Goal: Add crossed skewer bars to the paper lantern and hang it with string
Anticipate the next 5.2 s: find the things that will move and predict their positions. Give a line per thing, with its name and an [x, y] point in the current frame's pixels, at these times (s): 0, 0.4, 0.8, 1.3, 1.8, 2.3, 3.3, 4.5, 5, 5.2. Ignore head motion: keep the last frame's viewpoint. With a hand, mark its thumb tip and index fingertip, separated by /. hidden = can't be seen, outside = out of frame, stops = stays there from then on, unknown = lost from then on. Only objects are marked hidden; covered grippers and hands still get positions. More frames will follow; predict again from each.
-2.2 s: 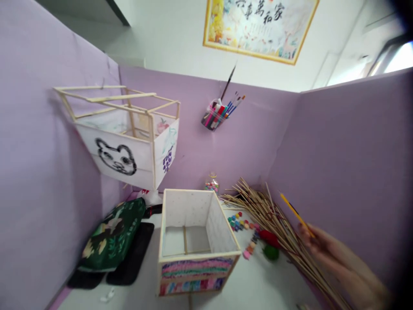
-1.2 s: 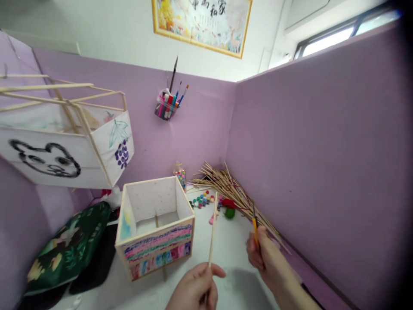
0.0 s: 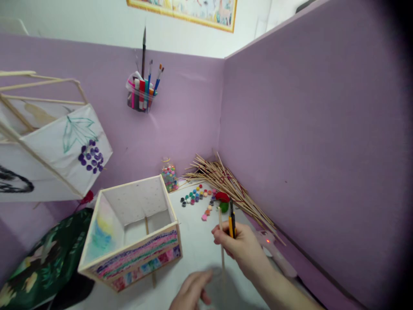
yellow utility knife: [232, 224] [225, 235] [231, 243] [219, 256] [221, 265] [219, 256] [221, 257] [221, 250] stops
short wooden stick: [221, 239] [216, 255] [204, 232] [204, 231] [207, 231] [209, 233] [210, 237] [212, 234] [211, 230] [208, 233]
right hand: [210, 230]/[212, 237] [207, 249]/[217, 258] [233, 252]/[218, 237] [219, 268]/[209, 246] [219, 267]/[210, 268] [219, 266]/[212, 265] [221, 267]/[218, 268] [229, 260]/[229, 261] [227, 256]/[228, 259] [228, 256]/[230, 257]

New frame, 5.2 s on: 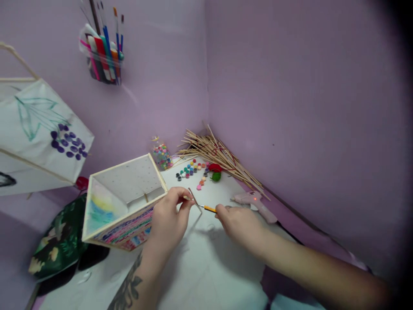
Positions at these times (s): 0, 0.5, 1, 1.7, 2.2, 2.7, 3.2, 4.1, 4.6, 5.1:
yellow utility knife: [212, 210] [219, 211] [226, 214] [265, 199] [245, 219] [266, 214] [228, 197] [183, 165] stops
short wooden stick: [196, 201] [196, 203] [198, 201] [207, 163] [95, 157] [98, 155] [116, 157] [193, 170] [200, 175] [186, 179]
left hand: [190, 199]/[189, 198] [188, 200]/[186, 200] [183, 198]/[170, 185] [198, 198]/[200, 212] [122, 196]/[127, 202] [128, 195]/[132, 201] [138, 191]/[149, 196] [197, 198]/[200, 197] [202, 201]/[205, 206] [194, 197]/[197, 200]
right hand: [218, 216]/[221, 217] [224, 217]/[227, 220] [223, 218]/[228, 232] [259, 189]/[259, 202] [232, 214]/[229, 221] [253, 197]/[259, 215] [216, 193]/[211, 190] [186, 169]/[188, 175] [197, 158]/[195, 157] [183, 174]/[182, 166]

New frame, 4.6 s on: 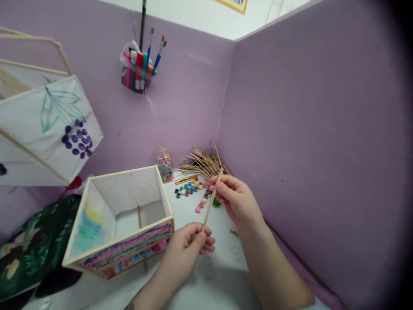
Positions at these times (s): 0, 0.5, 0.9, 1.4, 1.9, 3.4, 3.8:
short wooden stick: [212, 201] [196, 201] [238, 170] hidden hidden hidden hidden
long wooden skewer: hidden hidden hidden hidden hidden [236, 212] [227, 211]
left hand: [211, 231]/[210, 236] [201, 224]/[203, 227] [205, 239]/[203, 215] [200, 236]/[200, 212] [198, 231]/[203, 220] [175, 226]/[178, 223] [175, 225]/[177, 213]
right hand: [214, 182]/[211, 180] [197, 197]/[195, 187] [233, 172]/[231, 173] [215, 168]/[218, 168] [216, 167]/[218, 166] [281, 200]/[273, 198] [274, 200]/[271, 200]

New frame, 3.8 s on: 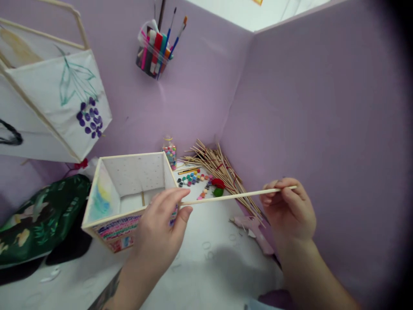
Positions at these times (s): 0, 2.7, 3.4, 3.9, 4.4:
long wooden skewer: [237, 195] hidden [79, 146] [99, 145] hidden
pink hot glue gun: [254, 228] [268, 220] [187, 154] [179, 158] [209, 167]
colorful striped paper lantern: [132, 198] [132, 198] [132, 198] [132, 198] [173, 224]
right hand: [282, 188]/[279, 189] [258, 237]/[253, 228] [175, 176]/[179, 171] [171, 179]/[174, 175] [197, 185]/[200, 180]

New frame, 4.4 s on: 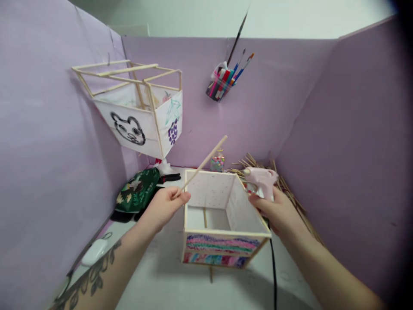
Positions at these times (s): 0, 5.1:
pink hot glue gun: [263, 180] [306, 198]
colorful striped paper lantern: [221, 221] [219, 212]
right hand: [248, 194]/[251, 190] [303, 214]/[291, 214]

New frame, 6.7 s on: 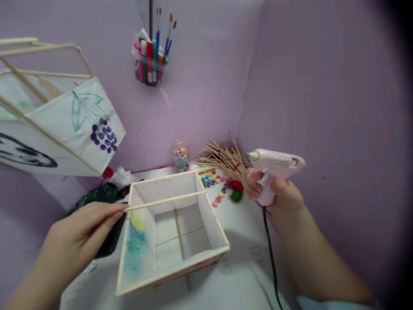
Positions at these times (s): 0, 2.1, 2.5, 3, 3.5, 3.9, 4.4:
long wooden skewer: [165, 201] hidden [156, 186] [157, 188] stops
pink hot glue gun: [275, 166] [241, 182] stops
right hand: [276, 182]/[256, 183] [240, 194]/[245, 196] [240, 194]/[248, 197] [240, 193]/[245, 194] stops

